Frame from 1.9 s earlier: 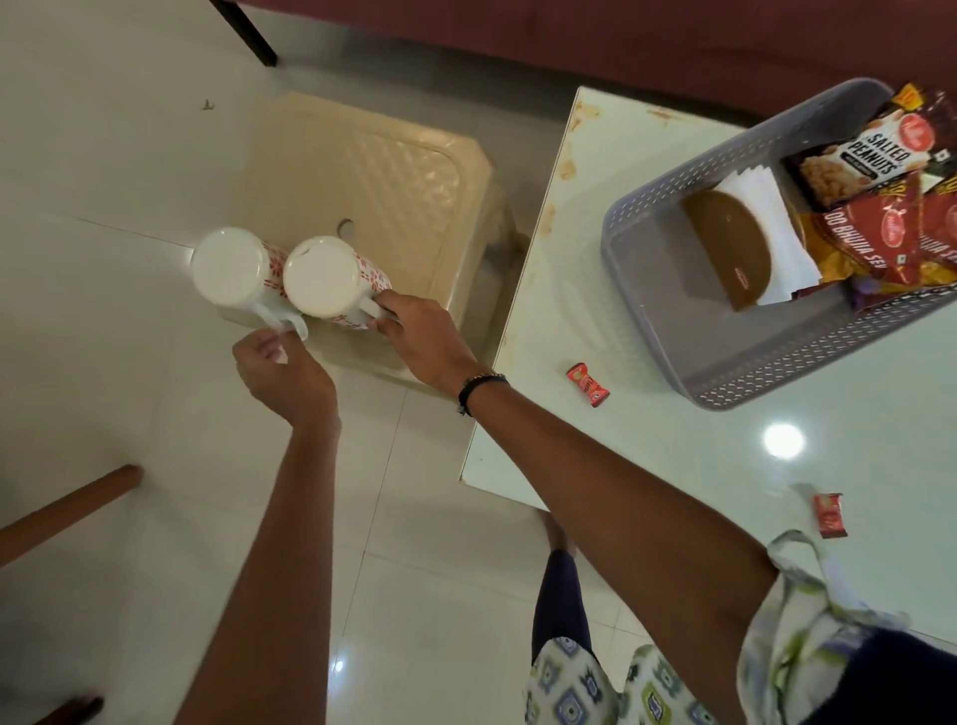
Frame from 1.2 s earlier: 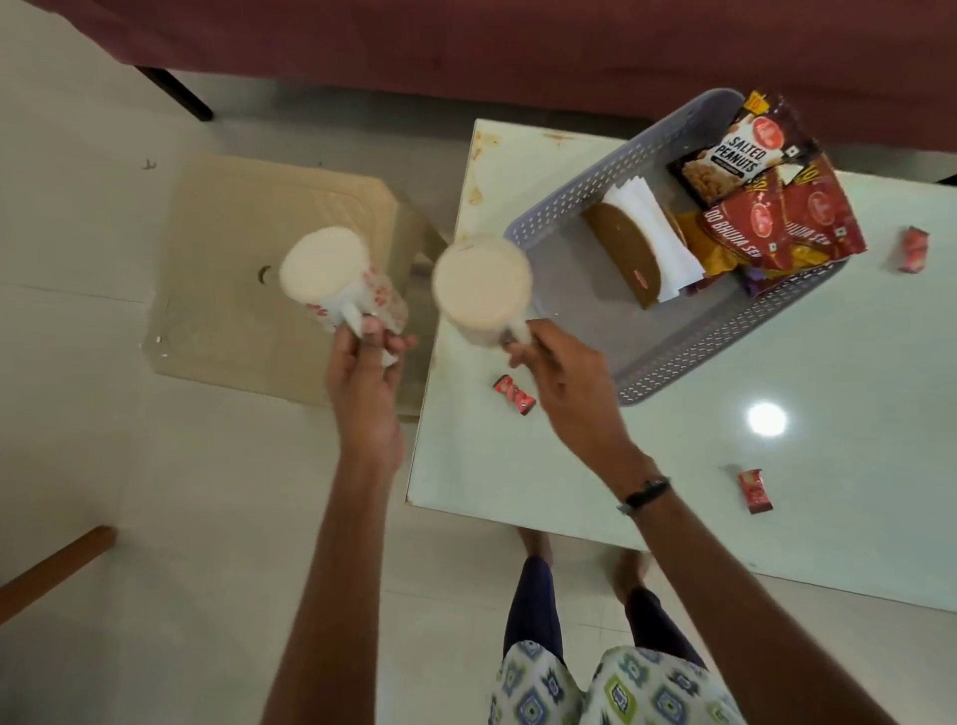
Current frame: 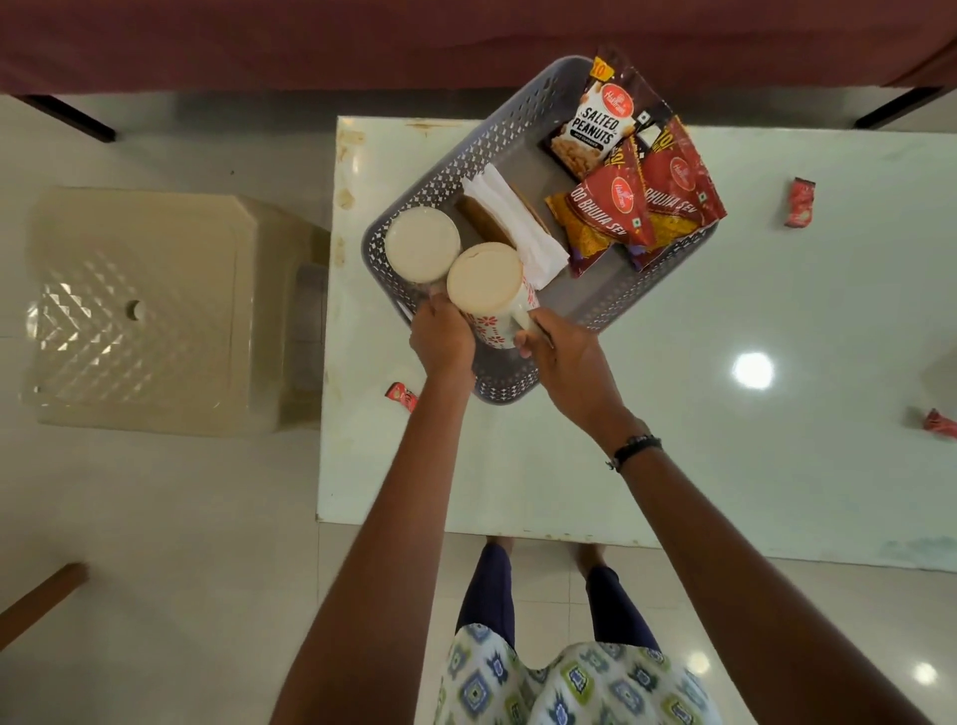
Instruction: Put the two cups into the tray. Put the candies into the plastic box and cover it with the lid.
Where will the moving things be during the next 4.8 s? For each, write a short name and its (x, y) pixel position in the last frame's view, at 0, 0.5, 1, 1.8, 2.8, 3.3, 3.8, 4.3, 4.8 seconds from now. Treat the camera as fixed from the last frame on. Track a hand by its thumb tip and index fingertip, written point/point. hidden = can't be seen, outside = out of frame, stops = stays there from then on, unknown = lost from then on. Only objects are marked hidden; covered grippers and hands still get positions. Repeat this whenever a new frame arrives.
white mug with red flowers: (422, 248) (420, 246) (420, 246) (420, 246) (420, 246) (421, 246) (450, 240) (663, 263) (660, 276)
white mug with red flowers: (490, 292) (484, 307) (482, 311) (485, 313) (485, 313) (481, 312) (505, 319) (657, 360) (661, 368)
gray perforated plastic tray: (538, 229) (538, 229) (538, 229) (538, 229) (538, 229) (538, 235) (576, 241) (766, 341) (762, 341)
left hand: (442, 280)/(453, 288) (459, 326)/(446, 295) (461, 328)/(441, 297) (365, 424)/(369, 409) (455, 371)/(443, 360) (424, 322)/(426, 321) (437, 310)/(457, 309) (602, 313)/(613, 307) (601, 325)/(623, 324)
right hand: (523, 329)/(526, 331) (514, 344)/(518, 337) (514, 349)/(520, 339) (409, 445)/(394, 439) (761, 246)/(740, 242) (676, 123)/(669, 143) (718, 141)/(693, 159) (934, 340)/(911, 338) (935, 333)/(884, 335)

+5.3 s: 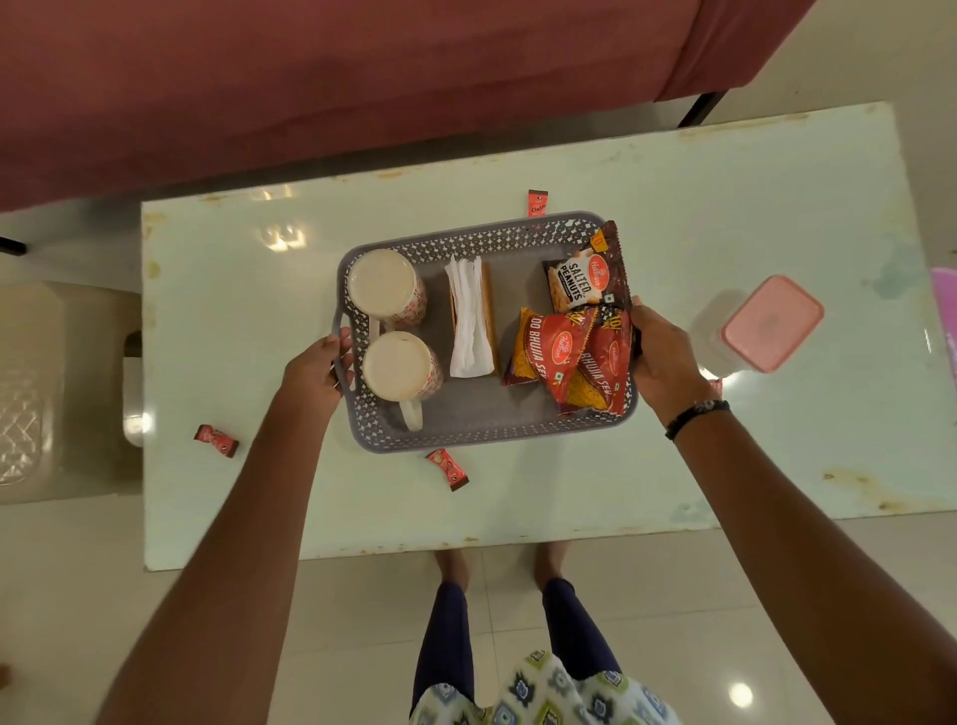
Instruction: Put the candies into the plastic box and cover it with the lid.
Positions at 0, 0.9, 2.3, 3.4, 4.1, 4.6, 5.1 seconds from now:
pink plastic lid: (772, 323) (772, 323) (744, 312) (762, 305) stops
clear plastic box: (760, 330) (760, 330) (708, 328) (657, 318) (665, 321) stops
red wrapped candy: (447, 468) (447, 468) (447, 468) (447, 468) (447, 468) (445, 465) (529, 471)
red wrapped candy: (715, 386) (715, 386) (715, 386) (715, 386) (690, 384) (575, 472) (555, 479)
left hand: (338, 338)/(351, 334) (432, 443)/(438, 436) (742, 308)/(715, 295) (689, 313)/(639, 297) (696, 420)/(680, 361) (471, 465)/(436, 465) (550, 467)/(536, 466)
right hand: (626, 300)/(601, 309) (686, 384)/(681, 367) (817, 319)/(769, 308) (818, 325)/(797, 332) (695, 395)/(693, 376) (566, 474)/(573, 466) (565, 471)/(552, 464)

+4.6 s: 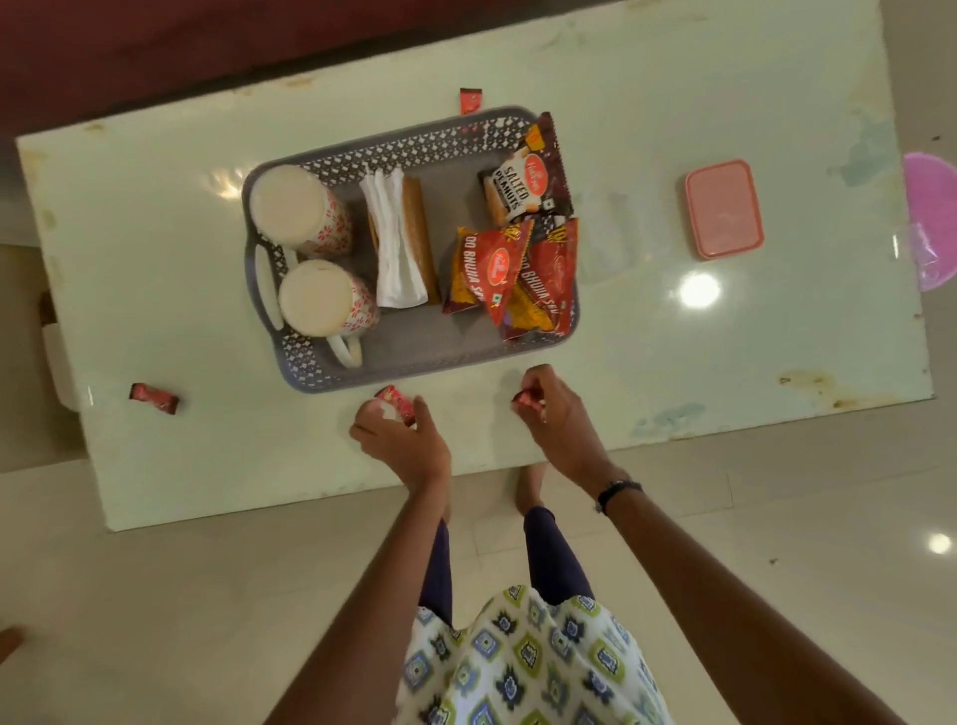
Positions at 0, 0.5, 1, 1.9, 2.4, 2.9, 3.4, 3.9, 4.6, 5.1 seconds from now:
pink plastic lid: (724, 209) (724, 209) (724, 209) (724, 209) (724, 209) (724, 209) (724, 209) (724, 209) (724, 209) (703, 199)
red wrapped candy: (154, 398) (154, 398) (154, 398) (154, 398) (154, 398) (154, 398) (155, 389) (289, 274) (627, 222) (635, 201)
red wrapped candy: (396, 404) (478, 401) (630, 236) (622, 240) stops
red wrapped candy: (471, 102) (471, 102) (471, 102) (471, 102) (446, 119) (169, 279) (179, 344) (340, 300) (658, 199) (624, 220)
red wrapped candy: (528, 398) (501, 407) (670, 245) hidden hidden (612, 212) stops
left hand: (421, 401)/(385, 404) (495, 394)/(482, 395) (593, 263)/(600, 258) (482, 157)/(488, 153) (376, 152)/(381, 142) (150, 342)/(141, 325) (163, 392)/(163, 375) (297, 267)/(291, 273) (634, 261)/(610, 233) (622, 245)/(593, 207)
right hand: (518, 401)/(525, 392) (510, 397)/(499, 391) (642, 238)/(658, 214) (488, 55)/(481, 46) (439, 91)/(439, 74) (152, 284)/(155, 280) (161, 355)/(163, 352) (305, 241)/(298, 261) (640, 193)/(637, 193) (712, 181)/(734, 139)

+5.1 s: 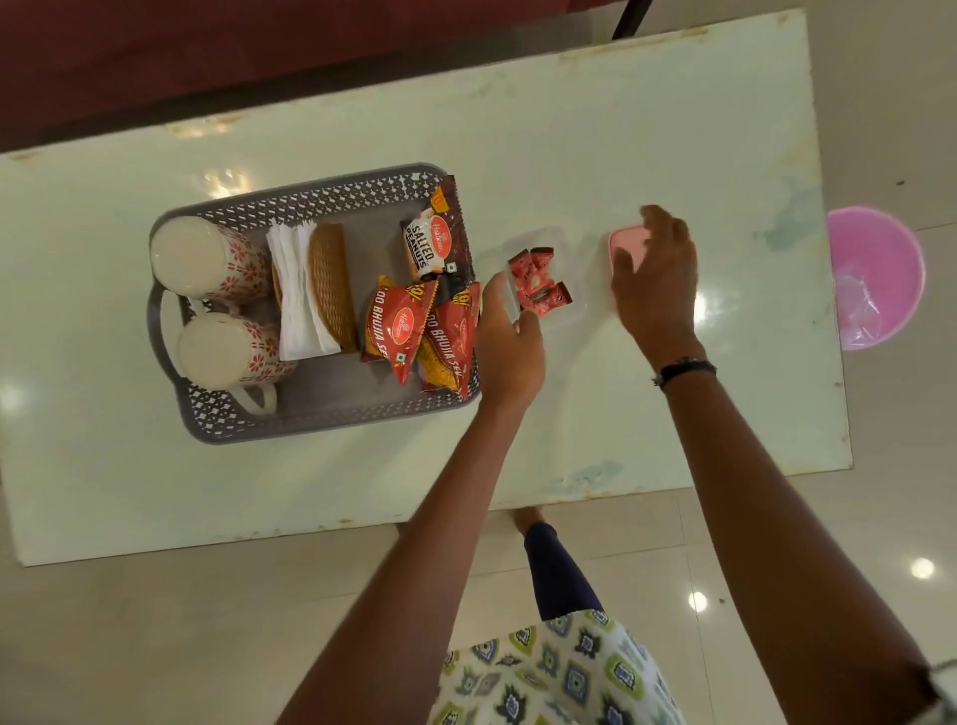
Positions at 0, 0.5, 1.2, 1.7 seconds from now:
pink plastic lid: (632, 254) (612, 229) (555, 264) (557, 274)
left hand: (526, 312)/(502, 269) (533, 320)/(511, 268) (539, 294)/(528, 262) (540, 306)/(523, 269)
right hand: (623, 248)/(646, 206) (627, 258)/(627, 216) (543, 287)/(565, 242) (570, 277)/(596, 235)

